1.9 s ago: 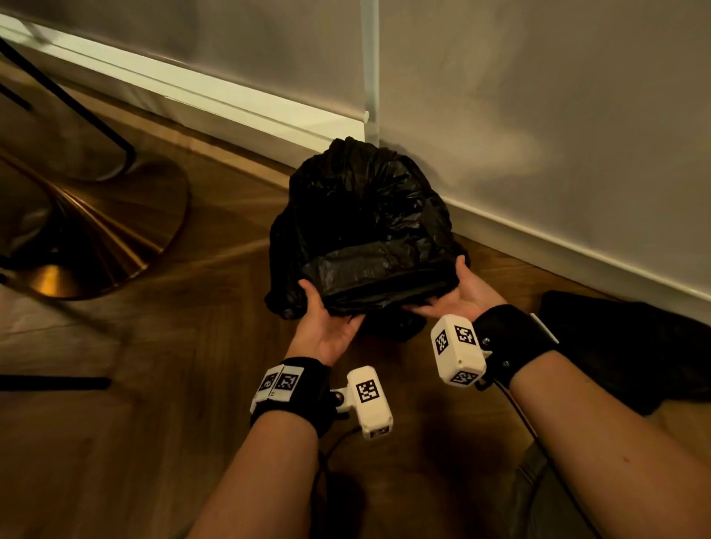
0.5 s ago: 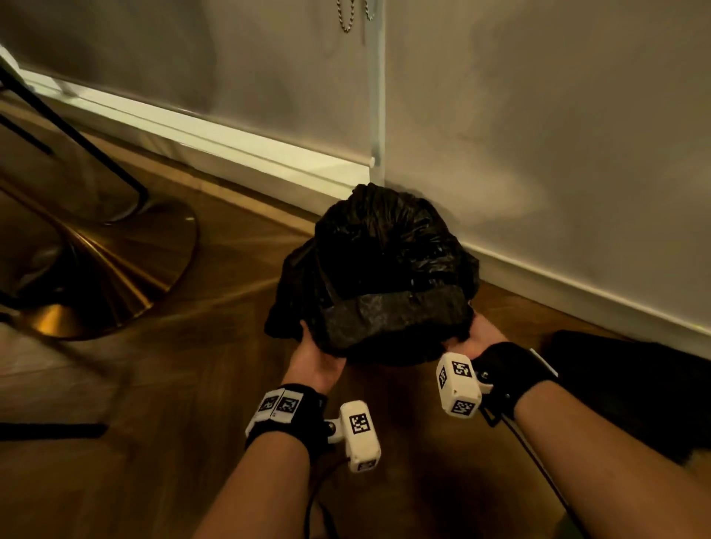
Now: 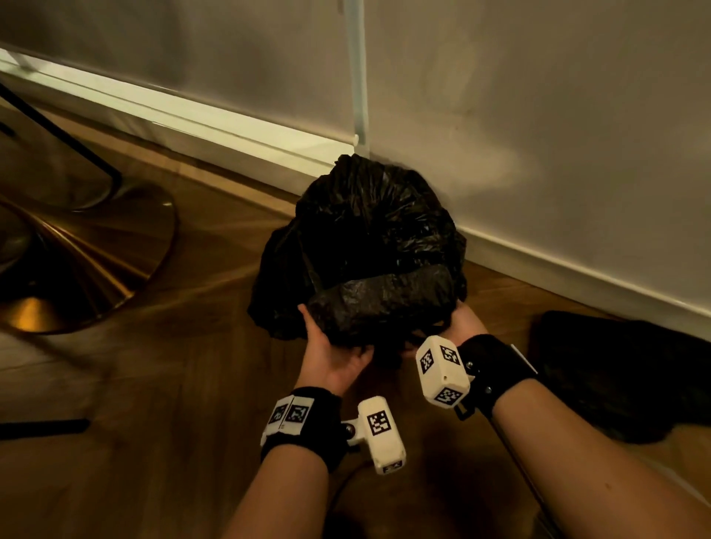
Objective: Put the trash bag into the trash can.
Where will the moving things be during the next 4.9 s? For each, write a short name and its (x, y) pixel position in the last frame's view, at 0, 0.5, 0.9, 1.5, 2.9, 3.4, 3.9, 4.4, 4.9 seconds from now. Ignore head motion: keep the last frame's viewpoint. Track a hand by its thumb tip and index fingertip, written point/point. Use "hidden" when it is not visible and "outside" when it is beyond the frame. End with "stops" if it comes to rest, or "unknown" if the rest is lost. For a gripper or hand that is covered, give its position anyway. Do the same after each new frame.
trash can lined with a black trash bag: (367, 253) (378, 249) (374, 245) (378, 271) (381, 350) (385, 382) (382, 383) (383, 379) (388, 377)
left hand: (309, 300)/(347, 307) (296, 308)/(331, 300) (315, 281)/(335, 284) (313, 252)/(319, 289) (317, 285)/(324, 296) (344, 298)/(338, 321) (337, 299)/(339, 311) (333, 286)/(342, 292) (340, 291)/(353, 300)
right hand: (446, 294)/(424, 303) (465, 277)/(438, 275) (448, 271)/(426, 273) (434, 239)/(415, 255) (411, 272)/(407, 254) (379, 285)/(378, 295) (393, 279)/(377, 248) (384, 272)/(379, 290) (381, 289)/(373, 293)

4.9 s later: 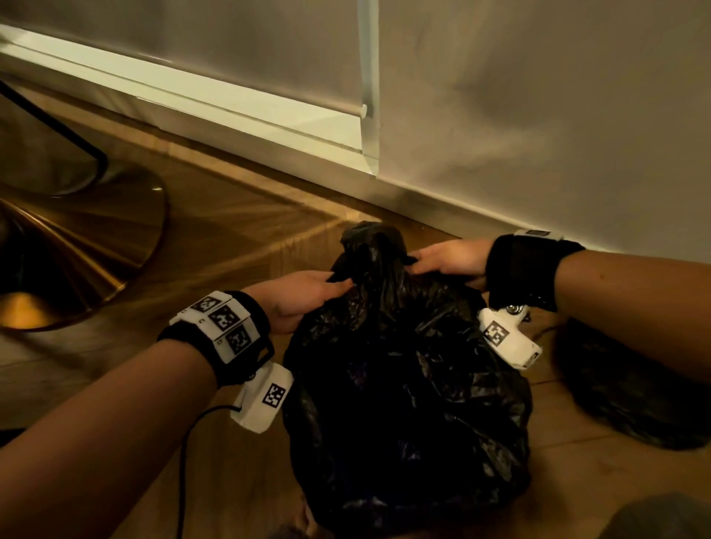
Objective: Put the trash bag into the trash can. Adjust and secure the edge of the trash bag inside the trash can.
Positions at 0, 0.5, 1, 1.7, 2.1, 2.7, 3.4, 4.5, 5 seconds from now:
trash can lined with a black trash bag: (405, 387) (408, 389) (408, 379) (388, 316) (385, 292) (397, 266) (405, 265) (398, 258) (397, 249)
left hand: (348, 287)/(363, 297) (353, 299)/(367, 283) (339, 294)/(349, 257) (304, 281)/(314, 288) (310, 312)/(333, 305) (346, 316)/(363, 308) (348, 253)/(342, 280) (333, 295)/(376, 301) (345, 302)/(343, 302)
right hand: (397, 285)/(386, 288) (411, 267)/(411, 284) (432, 295)/(417, 279) (417, 190)/(430, 170) (458, 212)/(459, 194) (465, 282)/(516, 277) (429, 286)/(424, 305) (444, 334)/(426, 323) (456, 331)/(451, 319)

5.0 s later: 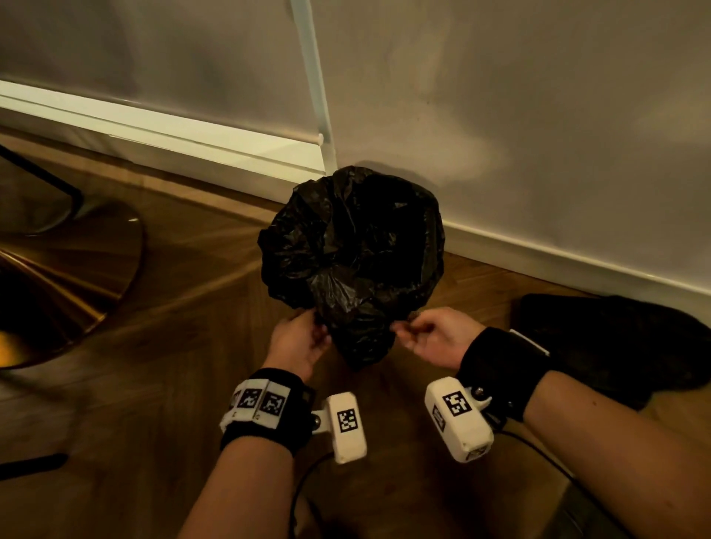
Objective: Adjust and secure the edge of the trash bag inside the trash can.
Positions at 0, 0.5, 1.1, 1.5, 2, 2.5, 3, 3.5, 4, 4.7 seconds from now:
trash can lined with a black trash bag: (355, 258) (364, 240) (371, 233) (369, 248) (362, 265) (362, 278) (365, 282) (384, 320) (377, 325) (376, 322)
left hand: (314, 310)/(314, 311) (303, 280)/(319, 283) (340, 264)/(309, 258) (340, 257)/(317, 251) (277, 300)/(323, 318) (283, 291)/(317, 307) (325, 308)/(299, 281) (329, 343)/(320, 294) (311, 274)/(339, 297) (307, 262)/(328, 281)
right hand: (412, 326)/(406, 316) (405, 287)/(392, 285) (418, 250)/(426, 259) (416, 295)/(416, 284) (390, 323)/(391, 303) (389, 340)/(384, 320) (380, 326)/(413, 311) (421, 291)/(425, 294) (427, 289)/(417, 316) (420, 287)/(411, 296)

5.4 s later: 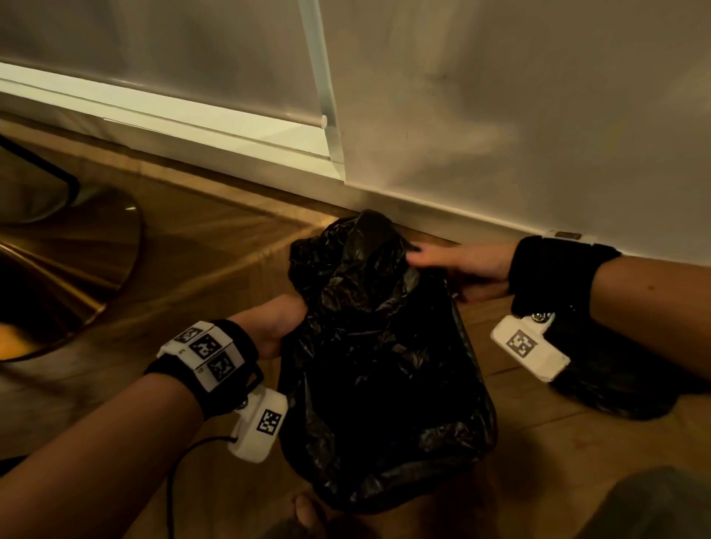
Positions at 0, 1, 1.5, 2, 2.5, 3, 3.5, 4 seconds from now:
trash can lined with a black trash bag: (383, 365) (388, 366) (389, 350) (394, 354) (393, 376) (395, 379) (397, 400) (371, 365)
left hand: (319, 317)/(329, 325) (330, 278)/(348, 300) (339, 296)/(352, 301) (338, 285)/(351, 293) (346, 290)/(354, 306) (362, 293)/(363, 325) (349, 338)/(357, 300) (316, 304)/(329, 300)
right hand: (407, 264)/(388, 261) (401, 265)/(387, 285) (417, 286)/(405, 292) (413, 253)/(399, 252) (391, 297)/(395, 312) (369, 261)/(360, 263) (410, 320)/(377, 302) (402, 291)/(377, 262)

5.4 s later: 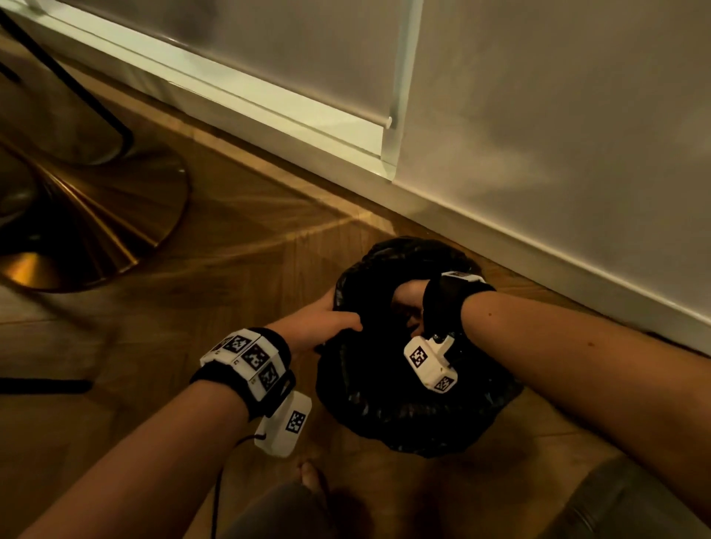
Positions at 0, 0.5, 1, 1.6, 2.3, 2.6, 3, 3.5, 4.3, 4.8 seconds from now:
trash can lined with a black trash bag: (405, 350) (412, 345) (413, 353) (417, 351) (420, 348) (419, 351) (410, 338) (317, 193) (215, 156) (221, 164)
left hand: (359, 323)/(355, 281) (364, 305)/(352, 269) (396, 248)/(383, 275) (363, 313)/(347, 316) (347, 310)/(341, 333) (348, 355)/(339, 346) (339, 325)/(333, 321) (218, 175)/(221, 167) (142, 139)/(153, 128) (161, 142)/(168, 137)
right hand: (386, 305)/(388, 320) (424, 264)/(410, 262) (412, 267)/(421, 278) (466, 297)/(458, 289) (491, 308)/(485, 309) (488, 320)/(485, 321) (479, 307)/(486, 305) (408, 134)/(411, 125) (279, 124)/(276, 114) (271, 142)/(273, 140)

